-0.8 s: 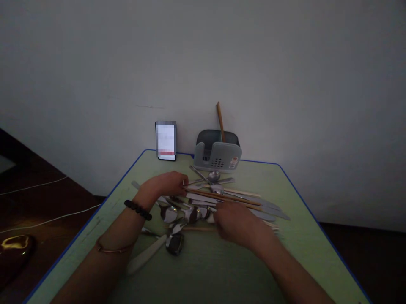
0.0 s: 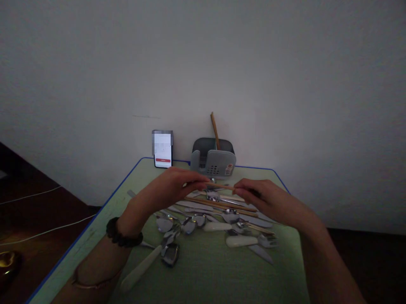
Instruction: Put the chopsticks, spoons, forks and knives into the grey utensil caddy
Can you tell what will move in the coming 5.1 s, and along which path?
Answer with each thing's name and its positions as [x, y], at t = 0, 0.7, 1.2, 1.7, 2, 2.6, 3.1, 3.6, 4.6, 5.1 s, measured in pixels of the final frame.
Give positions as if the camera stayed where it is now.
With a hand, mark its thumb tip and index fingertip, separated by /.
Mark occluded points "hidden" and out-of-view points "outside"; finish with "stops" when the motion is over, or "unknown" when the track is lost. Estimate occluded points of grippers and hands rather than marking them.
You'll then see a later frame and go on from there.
light wooden chopstick: [246, 190] [255, 188] [252, 188] [252, 190] [245, 189] [240, 187] [241, 189] [239, 192] [233, 169] [225, 174]
left hand: [205, 185]/[209, 182] [209, 187]/[202, 187] [207, 187]/[208, 183] [206, 189]/[207, 186] [200, 180]/[199, 179] [195, 181]/[192, 182] [199, 185]/[196, 189] [197, 181]/[195, 182] [206, 193]/[200, 204] [195, 197]/[189, 198]
right hand: [236, 190]/[233, 197] [225, 189]/[222, 188] [225, 188]/[220, 188] [222, 190]/[220, 190] [227, 189]/[224, 187] [231, 187]/[227, 190] [235, 191]/[234, 192] [231, 191]/[227, 196] [228, 171]/[228, 169] [244, 160]/[240, 161]

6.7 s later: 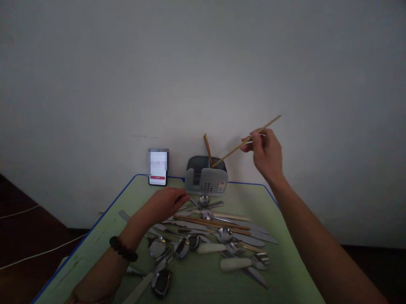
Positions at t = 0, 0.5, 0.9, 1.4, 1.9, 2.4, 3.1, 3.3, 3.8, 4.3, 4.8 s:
light wooden chopstick: [246, 142] [211, 157] stops
left hand: [188, 197]/[183, 204] [186, 197]/[183, 203] [186, 200]/[184, 205] [186, 201]/[184, 206] [186, 200]/[185, 205] [189, 208]/[186, 213] [176, 218]/[182, 213] [174, 218]/[181, 214] [171, 219]/[180, 215] [173, 219]/[178, 216] [172, 219]/[176, 217]
right hand: [253, 132]/[251, 136] [210, 154]/[210, 156] [208, 154]/[208, 155] [207, 157]/[208, 156] [209, 157]/[210, 154] [213, 197]/[212, 194] [213, 223]/[209, 218] stops

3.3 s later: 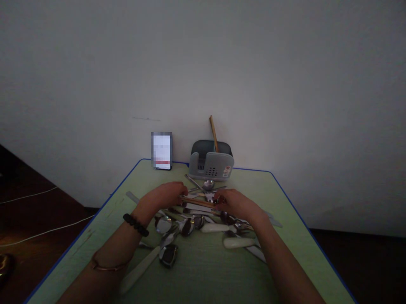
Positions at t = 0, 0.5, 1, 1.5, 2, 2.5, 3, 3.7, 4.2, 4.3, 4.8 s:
brown wooden chopstick: [214, 205] [214, 205] [215, 206] [216, 206] [216, 206] [222, 201] [234, 195] [245, 194] [245, 196] [245, 194] [244, 192]
left hand: [180, 200]/[186, 196] [177, 200]/[185, 197] [179, 201]/[183, 199] [178, 201]/[182, 199] [178, 196]/[183, 198] [183, 189]/[187, 193] [195, 188]/[193, 191] [196, 189]/[198, 190] [196, 189]/[195, 191] [196, 190]/[195, 191] [197, 192]/[196, 195]
right hand: [218, 206]/[214, 202] [219, 206]/[214, 201] [218, 206]/[214, 202] [218, 207]/[214, 202] [218, 207]/[214, 203] [218, 205]/[216, 204] [218, 194]/[217, 198] [222, 192]/[220, 194] [220, 192]/[219, 195] [220, 192]/[219, 194] [220, 193]/[218, 191]

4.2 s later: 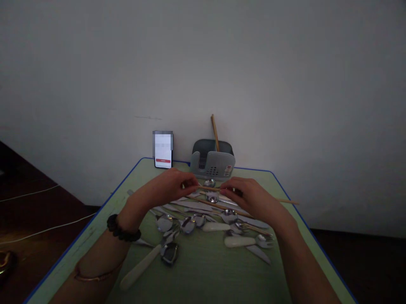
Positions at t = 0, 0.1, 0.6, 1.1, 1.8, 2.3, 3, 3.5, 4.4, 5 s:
brown wooden chopstick: [246, 194] [246, 193] [246, 190] [248, 187] [252, 187] [252, 187] [251, 188] [251, 188] [235, 167] [280, 116]
left hand: [198, 188]/[196, 189] [198, 189]/[196, 190] [199, 190]/[197, 194] [197, 189]/[201, 190] [200, 190]/[195, 195] [198, 189]/[197, 195] [200, 189]/[195, 197] [197, 185]/[190, 193] [200, 185]/[194, 196] [194, 176]/[194, 179]
right hand: [221, 191]/[220, 194] [222, 191]/[220, 193] [221, 192]/[219, 190] [224, 188]/[219, 186] [222, 189]/[218, 187] [224, 188]/[219, 186] [223, 190]/[217, 188] [226, 186]/[220, 183] [241, 161]/[240, 161] [286, 106]/[282, 112]

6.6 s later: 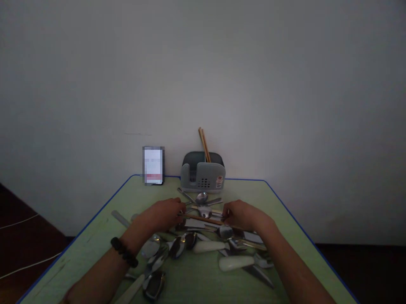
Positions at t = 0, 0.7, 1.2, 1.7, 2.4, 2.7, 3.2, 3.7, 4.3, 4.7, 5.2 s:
brown wooden chopstick: [213, 222] [227, 196] [244, 193] [262, 205] [268, 210] [263, 201] [267, 203] [271, 209] [281, 205] [275, 205] [243, 188]
left hand: [181, 217]/[184, 215] [194, 188]/[193, 188] [195, 187]/[196, 183] [200, 190]/[199, 189] [198, 191]/[197, 192] [199, 194]/[202, 191] [202, 199]/[201, 198] [200, 194]/[200, 195] [192, 182]/[191, 186] [196, 192]/[194, 195] [201, 196]/[196, 198]
right hand: [229, 222]/[225, 220] [220, 196]/[222, 201] [228, 190]/[227, 196] [220, 195]/[217, 196] [215, 195]/[215, 199] [218, 196]/[215, 193] [212, 198]/[212, 200] [209, 195]/[212, 199] [223, 186]/[222, 187] [221, 186]/[218, 187] [231, 173]/[228, 172]

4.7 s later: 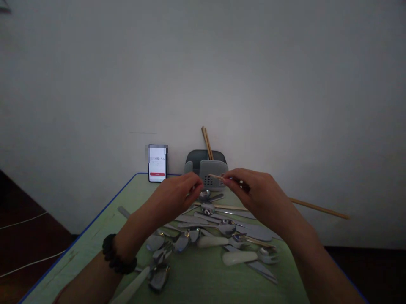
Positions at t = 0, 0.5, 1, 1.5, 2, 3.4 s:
brown wooden chopstick: [278, 196] [247, 179] [236, 164] [232, 167] [228, 170] [219, 148]
left hand: [200, 187]/[198, 189] [205, 190]/[200, 193] [203, 185]/[207, 179] [198, 185]/[208, 175] [197, 184]/[206, 174] [199, 186]/[197, 191]
right hand: [225, 180]/[222, 182] [234, 166]/[231, 166] [254, 153]/[259, 148] [257, 152]/[258, 155] [258, 155]/[256, 160] [216, 139]/[217, 142]

